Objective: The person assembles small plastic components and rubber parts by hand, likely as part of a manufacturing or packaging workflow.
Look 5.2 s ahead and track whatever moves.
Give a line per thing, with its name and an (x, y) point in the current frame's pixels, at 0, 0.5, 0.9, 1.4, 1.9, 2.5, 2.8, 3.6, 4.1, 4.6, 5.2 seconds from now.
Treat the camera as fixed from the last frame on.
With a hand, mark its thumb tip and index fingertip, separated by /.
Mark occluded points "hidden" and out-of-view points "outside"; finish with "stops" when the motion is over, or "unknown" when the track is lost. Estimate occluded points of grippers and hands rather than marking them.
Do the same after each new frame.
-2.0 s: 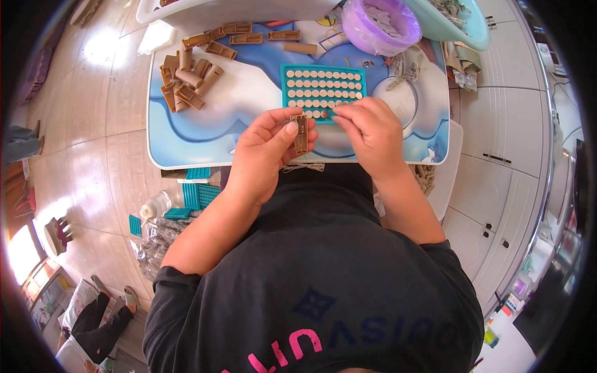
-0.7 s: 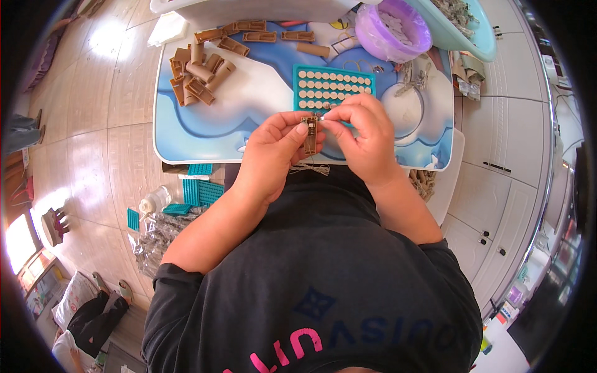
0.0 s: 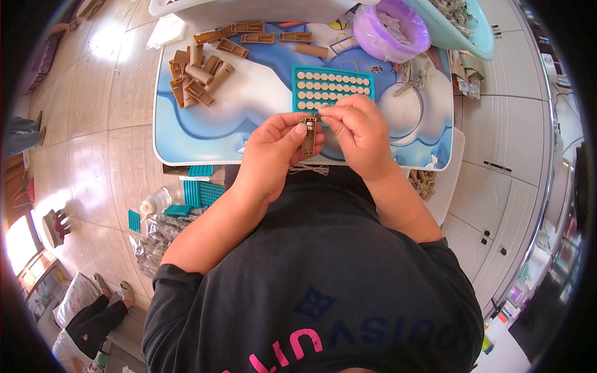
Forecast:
brown plastic casing half: (309, 136) (307, 135) (307, 136) (307, 138) (305, 136) (301, 132) (292, 134) (210, 71) (224, 106) (254, 114) (280, 119)
brown plastic casing cover: hidden hidden hidden hidden hidden hidden hidden hidden (268, 53) (307, 141) (313, 169)
bundled wire string light: (311, 169) (310, 169) (311, 170) (310, 170) (312, 170) (308, 170) (292, 171) (265, 156) (248, 147) (274, 149) hidden
silver button cell battery: hidden (313, 111) (310, 120) (306, 123) (304, 124) hidden hidden hidden hidden hidden hidden
left hand: (301, 123)/(309, 118) (300, 121)/(308, 117) (300, 122)/(309, 116) (300, 124)/(308, 118) (310, 127)/(308, 117) (306, 131)/(308, 117) (289, 126)/(298, 120) (209, 70)/(220, 64) (213, 92)/(226, 86) (248, 101)/(258, 91) (275, 104)/(283, 95)
right hand: (325, 122)/(328, 116) (325, 119)/(325, 113) (320, 123)/(328, 117) (315, 125)/(320, 120) (320, 123)/(320, 121) (318, 130)/(315, 128) (302, 128)/(297, 124) (258, 79)/(249, 62) (267, 67)/(261, 44) (306, 150)/(302, 123) (313, 184)/(295, 153)

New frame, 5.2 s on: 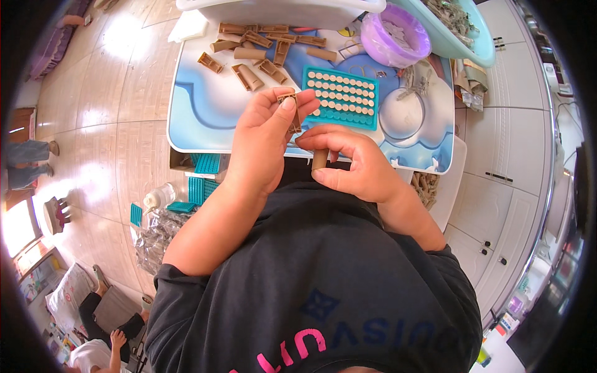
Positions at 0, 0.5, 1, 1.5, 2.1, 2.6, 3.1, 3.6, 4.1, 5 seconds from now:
brown plastic casing half: (291, 113) (298, 121) (320, 138) (325, 141) (349, 149) (363, 151) (347, 158) (345, 159) (336, 149) (342, 152)
brown plastic casing cover: (320, 161) (331, 164) (331, 138) (333, 140) (355, 147) (366, 149) (348, 157) (346, 157) (339, 148) (344, 151)
bundled wire string light: hidden hidden (323, 170) (326, 170) hidden hidden (338, 190) (338, 184) (340, 175) (340, 178)
left hand: (288, 99)/(295, 91) (296, 104)/(306, 96) (312, 104)/(339, 113) (319, 108)/(343, 114) (352, 158)/(352, 112) (354, 162)/(355, 144) (350, 142)/(359, 144) (347, 140)/(356, 139) (334, 129)/(347, 130) (343, 131)/(351, 132)
right hand: (319, 175)/(304, 146) (334, 180)/(333, 144) (333, 160)/(341, 109) (335, 159)/(340, 107) (359, 154)/(364, 124) (382, 151)/(379, 135) (391, 111)/(392, 96) (391, 34)/(393, 32) (369, 141)/(370, 133) (363, 152)/(369, 144)

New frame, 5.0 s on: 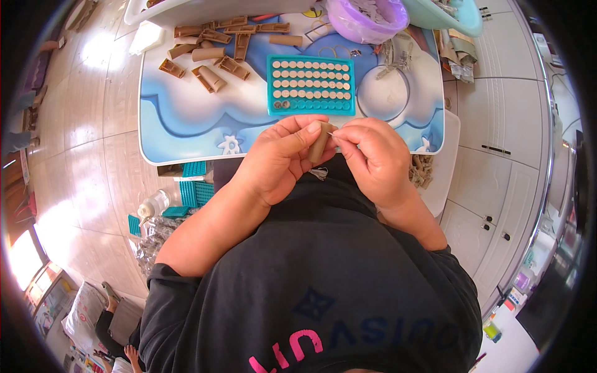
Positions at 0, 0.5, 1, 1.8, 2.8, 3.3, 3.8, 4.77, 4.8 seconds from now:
brown plastic casing half: (317, 144) (319, 145) (318, 152) (444, 175) hidden hidden hidden hidden hidden
brown plastic casing cover: (319, 143) (322, 144) (320, 151) (444, 175) hidden hidden hidden hidden hidden
bundled wire string light: (318, 173) (319, 174) (312, 189) hidden hidden hidden hidden hidden hidden
brown plastic casing half: (172, 68) (172, 68) (172, 68) (172, 68) (165, 96) hidden hidden hidden hidden
bundled wire string light: hidden hidden (395, 54) (395, 54) (413, 64) (413, 83) (369, 136) (340, 173) (338, 173)
left hand: (314, 121)/(325, 121) (318, 122)/(329, 121) (320, 127)/(334, 132) (162, 63)/(146, 61) (159, 85)/(173, 64) (329, 121)/(334, 128) (357, 111)/(363, 102) (359, 137)/(356, 141) (357, 138)/(355, 142)
right hand: (340, 141)/(345, 132) (339, 141)/(344, 135) (334, 151)/(334, 122) (450, 175)/(450, 169) (425, 68)/(430, 59) (435, 93)/(439, 83) (406, 133)/(413, 112) (374, 129)/(375, 100) (375, 129)/(375, 100)

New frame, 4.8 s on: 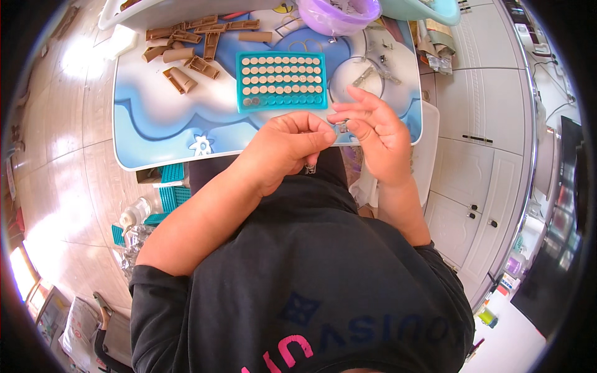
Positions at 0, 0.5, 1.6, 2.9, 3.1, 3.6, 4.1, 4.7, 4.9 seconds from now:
brown plastic casing half: hidden hidden (304, 152) (305, 146) (305, 137) (297, 126) (296, 126) (302, 140) (303, 141)
bundled wire string light: (311, 168) (310, 174) (317, 167) (304, 177) (306, 173) (301, 182) (290, 182) (302, 181) (300, 183)
left hand: (330, 131)/(328, 136) (330, 146)/(332, 147) (310, 126)/(323, 129) (301, 119)/(315, 111) (301, 113)/(310, 105) (289, 105)/(295, 88) (283, 106)/(290, 86) (296, 117)/(300, 95) (299, 118)/(304, 98)
right hand: (349, 121)/(348, 91) (344, 137)/(339, 108) (353, 129)/(357, 125) (318, 128)/(322, 125) (317, 136)/(329, 127) (315, 159)/(319, 142) (306, 157)/(304, 139) (314, 143)/(318, 132) (313, 141)/(318, 135)

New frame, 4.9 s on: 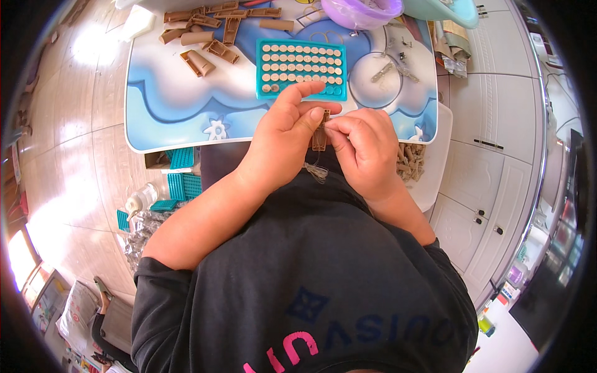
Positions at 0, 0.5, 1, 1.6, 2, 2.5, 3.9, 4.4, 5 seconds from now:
brown plastic casing half: (320, 131) (318, 131) (320, 125) (309, 121) (308, 117) (311, 119) (311, 117) (310, 120) (305, 126)
bundled wire string light: (316, 173) (313, 176) (314, 163) (314, 162) (308, 157) (308, 155) (310, 154) (307, 156) (308, 164)
silver button cell battery: hidden hidden (338, 81) (339, 79) (334, 86) (311, 110) (312, 105) hidden hidden
silver button cell battery: hidden hidden hidden hidden hidden hidden (325, 82) (312, 104) hidden
left hand: (318, 108)/(323, 88) (317, 112)/(323, 89) (317, 109)/(318, 88) (301, 108)/(313, 102) (301, 105)/(313, 99) (305, 109)/(312, 100) (305, 105)/(314, 97) (305, 108)/(314, 100) (303, 104)/(313, 108)
right hand: (331, 132)/(336, 126) (328, 139)/(331, 130) (320, 135)/(330, 111) (344, 83)/(346, 74) (338, 92)/(346, 89) (319, 116)/(326, 111) (330, 86)/(332, 80) (320, 109)/(326, 104) (317, 84)/(314, 69)

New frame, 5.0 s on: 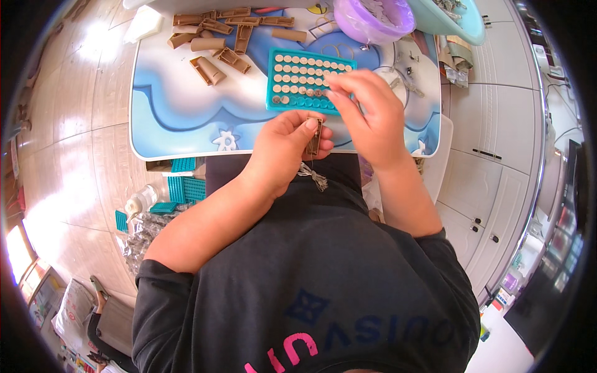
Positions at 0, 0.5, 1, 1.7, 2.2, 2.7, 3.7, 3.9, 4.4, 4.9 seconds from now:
brown plastic casing half: (313, 139) (318, 137) (316, 137) (316, 132) (315, 135) (321, 131) (338, 130) (329, 134) (333, 139) (326, 141)
brown plastic casing cover: (211, 69) (214, 74) (373, 79) (383, 120) (322, 135) (325, 130) (341, 127) (331, 132) (334, 138) (327, 140)
left hand: (313, 118)/(322, 121) (319, 120)/(327, 123) (318, 117)/(325, 120) (310, 109)/(322, 111) (307, 106)/(328, 114) (327, 132)/(328, 112) (334, 137)/(331, 124) (330, 125)/(339, 108) (334, 123)/(349, 117) (327, 122)/(341, 121)
right hand: (329, 100)/(327, 84) (227, 79)/(198, 64) (356, 88)/(382, 81) (374, 138)/(391, 111) (316, 157)/(334, 118) (317, 157)/(334, 120) (360, 122)/(350, 113) (374, 80)/(371, 70) (373, 3)/outside (394, 6)/(390, 4)

